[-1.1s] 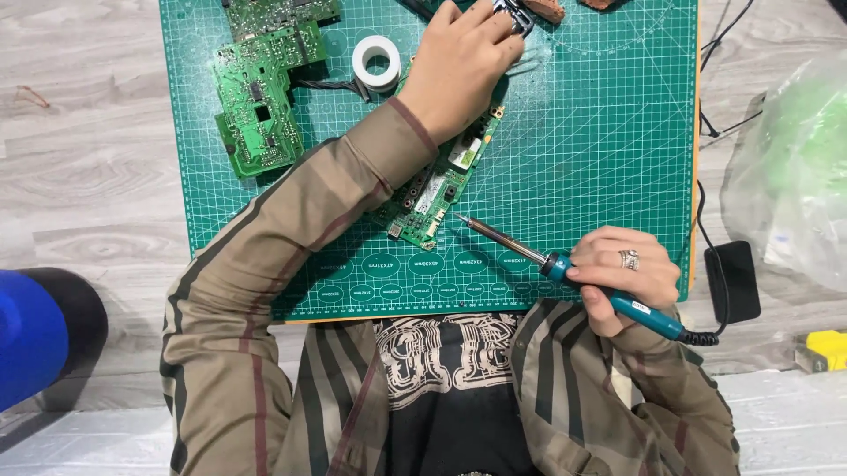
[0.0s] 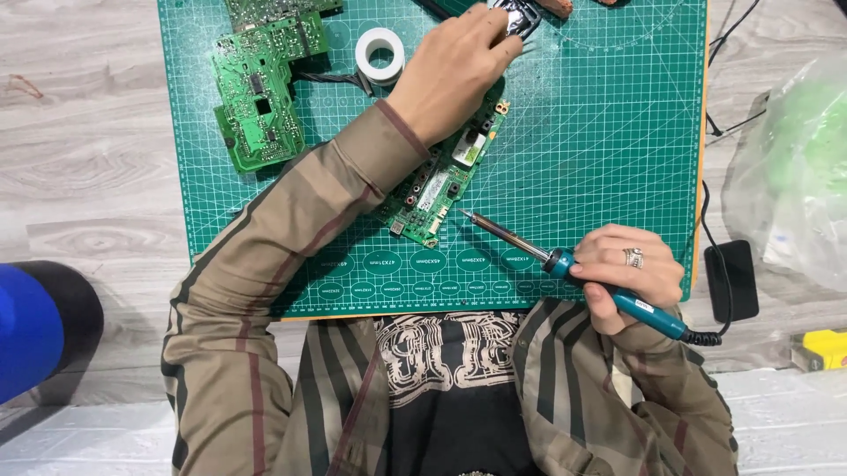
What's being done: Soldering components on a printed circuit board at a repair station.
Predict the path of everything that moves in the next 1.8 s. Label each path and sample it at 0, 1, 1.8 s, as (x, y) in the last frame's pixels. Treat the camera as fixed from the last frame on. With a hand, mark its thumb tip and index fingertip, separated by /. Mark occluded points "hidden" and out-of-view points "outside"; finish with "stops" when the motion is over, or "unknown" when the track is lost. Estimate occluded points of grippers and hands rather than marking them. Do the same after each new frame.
teal-handled soldering iron: (565, 266) (564, 260) (558, 250)
left hand: (483, 43)/(500, 50) (404, 150)/(425, 130) (396, 195)/(407, 194)
right hand: (591, 287)/(573, 273) (593, 281)/(575, 267) (579, 262)/(573, 250)

